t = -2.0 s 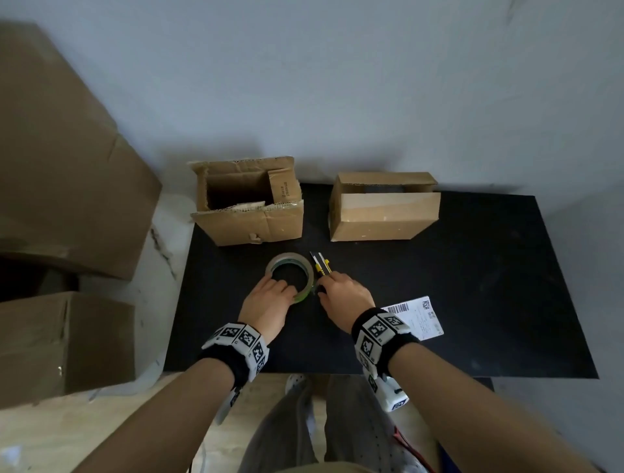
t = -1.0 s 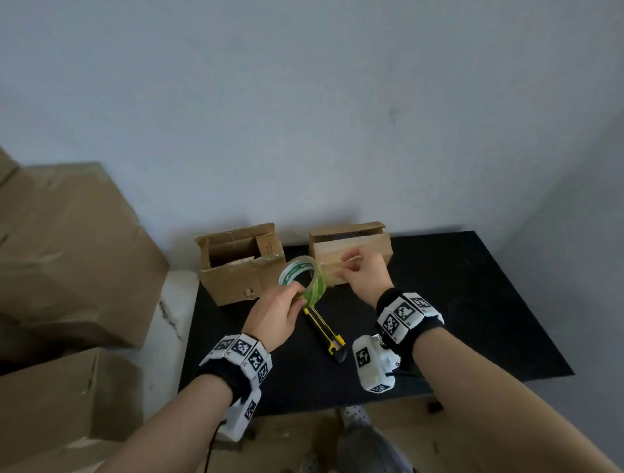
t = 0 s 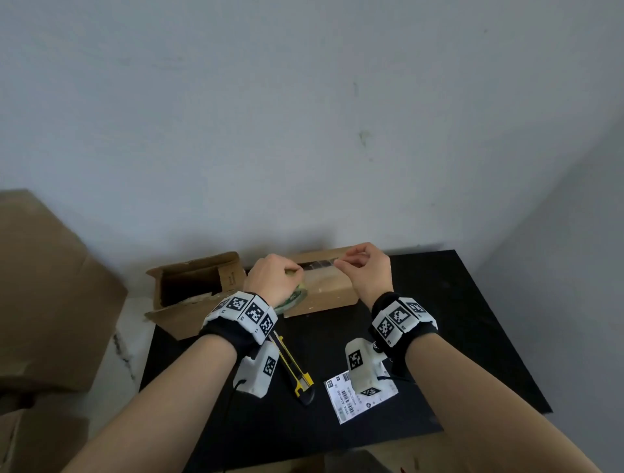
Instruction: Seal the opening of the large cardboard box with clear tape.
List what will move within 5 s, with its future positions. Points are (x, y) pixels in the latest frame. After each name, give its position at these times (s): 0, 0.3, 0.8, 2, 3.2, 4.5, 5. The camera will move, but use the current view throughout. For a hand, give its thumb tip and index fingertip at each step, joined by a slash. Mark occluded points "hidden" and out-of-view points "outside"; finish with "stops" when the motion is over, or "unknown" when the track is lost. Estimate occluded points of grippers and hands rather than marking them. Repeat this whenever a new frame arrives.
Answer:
green-yellow roll of clear tape: (292, 295) (296, 278) (295, 269) (311, 269) (302, 260) stops
oblong cardboard box with folded flaps: (323, 283) (323, 283) (319, 279) (333, 272) (328, 275) (326, 275) (323, 276)
left hand: (301, 267)/(304, 271) (305, 254)/(305, 261) (305, 248)/(303, 256) (322, 250)/(316, 259) (290, 268)/(288, 267) (290, 258)/(290, 255) (289, 259)/(288, 256)
right hand: (334, 261)/(346, 254) (333, 257)/(341, 246) (339, 287)/(334, 255) (349, 245)/(344, 265) (349, 252)/(348, 259) (360, 261)/(358, 269) (355, 260)/(355, 272)

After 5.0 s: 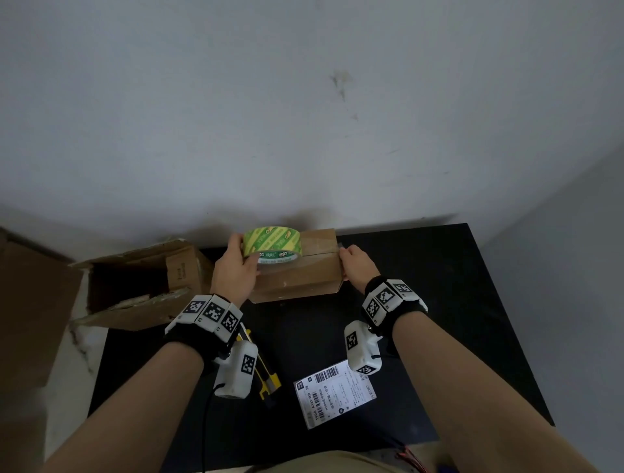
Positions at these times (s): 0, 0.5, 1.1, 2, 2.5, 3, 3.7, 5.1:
green-yellow roll of clear tape: (272, 245) (273, 244) (287, 253) (300, 254) (260, 265) (249, 264) (258, 271) (260, 288)
oblong cardboard box with folded flaps: (295, 268) (293, 270) (296, 276) (307, 282) (312, 273) (315, 271) (319, 272) (324, 272)
left hand: (253, 249)/(252, 244) (254, 251)/(254, 239) (278, 265)/(272, 252) (294, 249)/(292, 251) (271, 250)/(267, 256) (264, 257)/(258, 262) (256, 263)/(254, 275) (263, 271)/(260, 286)
right hand: (338, 246)/(338, 259) (305, 270)/(328, 227) (327, 296)/(321, 236) (321, 298)/(329, 233) (326, 298)/(331, 235) (300, 305)/(299, 231) (306, 302)/(300, 240) (290, 307)/(278, 243)

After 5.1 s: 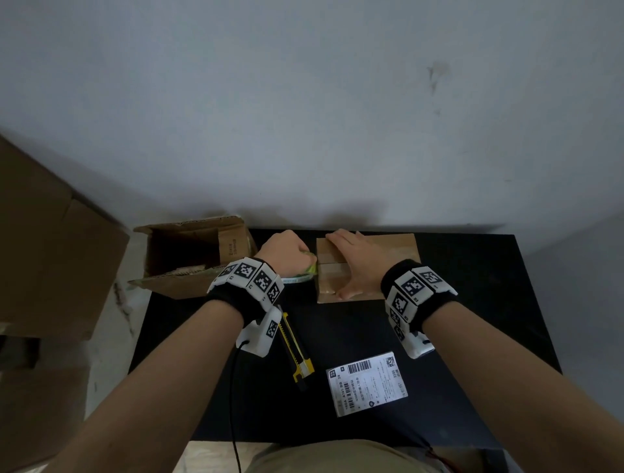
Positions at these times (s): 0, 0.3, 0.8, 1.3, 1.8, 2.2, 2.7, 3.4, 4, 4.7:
green-yellow roll of clear tape: (303, 273) (304, 276) (297, 293) (324, 312) (332, 302) (321, 307) (323, 307) (323, 307) (327, 304) (332, 311)
oblong cardboard box with folded flaps: (368, 266) (377, 264) (374, 250) (377, 243) (381, 243) (375, 253) stops
yellow and black utility knife: (294, 350) (294, 350) (294, 350) (294, 350) (294, 350) (294, 350) (288, 340) (286, 340) (369, 327) (359, 314)
left hand: (312, 257)/(308, 271) (319, 260)/(315, 271) (309, 275)/(306, 284) (331, 298)/(329, 290) (334, 301)/(334, 283) (284, 332)/(289, 320) (256, 382)/(261, 368) (257, 396)/(266, 380) (324, 289)/(327, 276) (334, 287)/(337, 286)
right hand: (335, 295)/(327, 232) (310, 298)/(320, 240) (329, 292)/(324, 246) (356, 294)/(337, 253) (360, 297)/(345, 259) (327, 336)/(323, 310) (288, 378)/(292, 360) (288, 363)/(296, 339) (372, 350)/(379, 328) (378, 353)/(374, 312)

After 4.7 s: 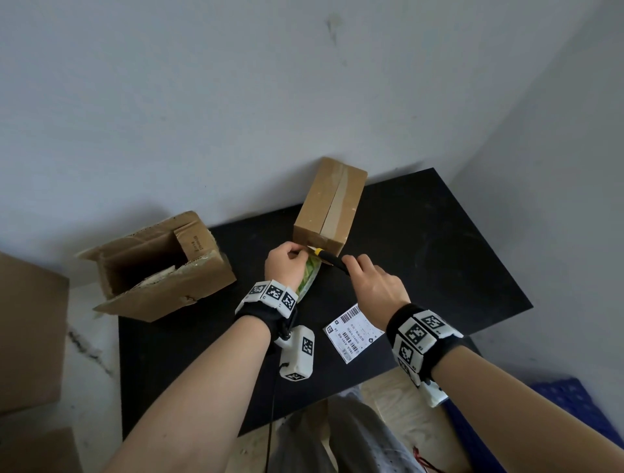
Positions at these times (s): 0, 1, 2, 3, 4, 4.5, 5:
green-yellow roll of clear tape: (309, 273) (304, 268) (302, 268) (295, 279) (303, 271) (282, 254) (286, 241)
yellow and black utility knife: (334, 261) (349, 286) (341, 298) stops
left hand: (304, 249)/(306, 249) (299, 245)/(303, 245) (301, 243)/(302, 244) (294, 261)/(300, 252) (307, 271)/(301, 280) (297, 234)/(279, 251) (307, 221)/(284, 238)
right hand: (362, 289)/(346, 256) (362, 299)/(360, 279) (333, 254)/(317, 221) (328, 249)/(319, 216) (339, 247)/(335, 248) (358, 235)/(352, 238) (367, 233)/(362, 240)

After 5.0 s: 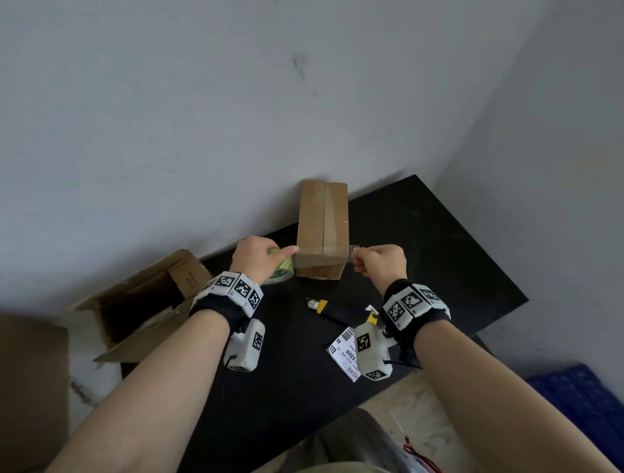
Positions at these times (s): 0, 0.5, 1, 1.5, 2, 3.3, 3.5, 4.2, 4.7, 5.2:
green-yellow roll of clear tape: (280, 266) (279, 264) (282, 267) (300, 284) (287, 282) (283, 291) (282, 295) (281, 292) (284, 291) (289, 291)
yellow and black utility knife: (342, 312) (342, 312) (342, 312) (342, 312) (342, 312) (334, 311) (332, 312) (335, 305) (315, 301) (318, 308)
left hand: (298, 245)/(278, 263) (299, 243)/(280, 259) (302, 245)/(293, 248) (318, 256)/(299, 278) (291, 268)/(284, 281) (292, 275)/(289, 272) (290, 277)/(288, 274) (290, 275)/(289, 274) (288, 270)/(288, 272) (291, 272)/(293, 276)
right hand: (358, 249)/(353, 257) (353, 245)/(350, 256) (347, 247)/(350, 260) (357, 245)/(379, 245) (315, 280)/(304, 251) (334, 313)/(334, 299) (341, 324)/(334, 299) (341, 321)/(334, 290) (311, 309)/(313, 284) (314, 315)/(316, 297)

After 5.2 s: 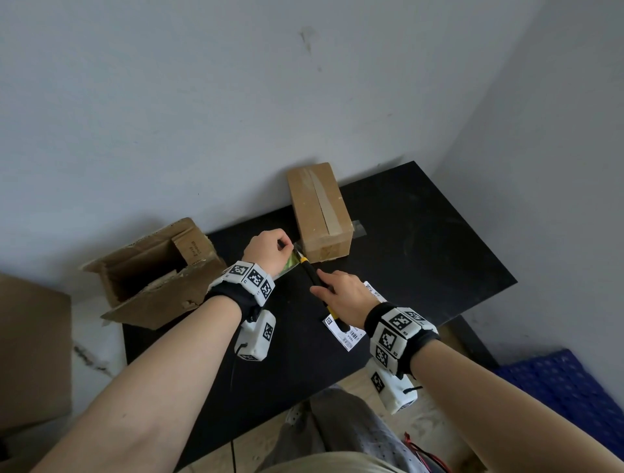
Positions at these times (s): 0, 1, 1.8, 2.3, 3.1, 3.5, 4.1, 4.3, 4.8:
green-yellow roll of clear tape: (289, 263) (289, 263) (277, 271) (288, 280) (263, 288) stops
yellow and black utility knife: (316, 279) (331, 306) stops
left hand: (291, 244)/(293, 248) (289, 246)/(290, 246) (277, 261)/(277, 258) (295, 279)/(296, 270) (302, 254)/(302, 252) (323, 241)/(312, 225) (299, 245)/(305, 221) (310, 248)/(311, 226) (311, 245)/(313, 229)
right hand: (312, 284)/(315, 269) (321, 283)/(319, 272) (329, 251)/(313, 220) (336, 253)/(316, 222) (372, 257)/(361, 222) (369, 253)/(362, 215) (369, 227)/(355, 208) (361, 232)/(349, 220) (359, 233)/(349, 222)

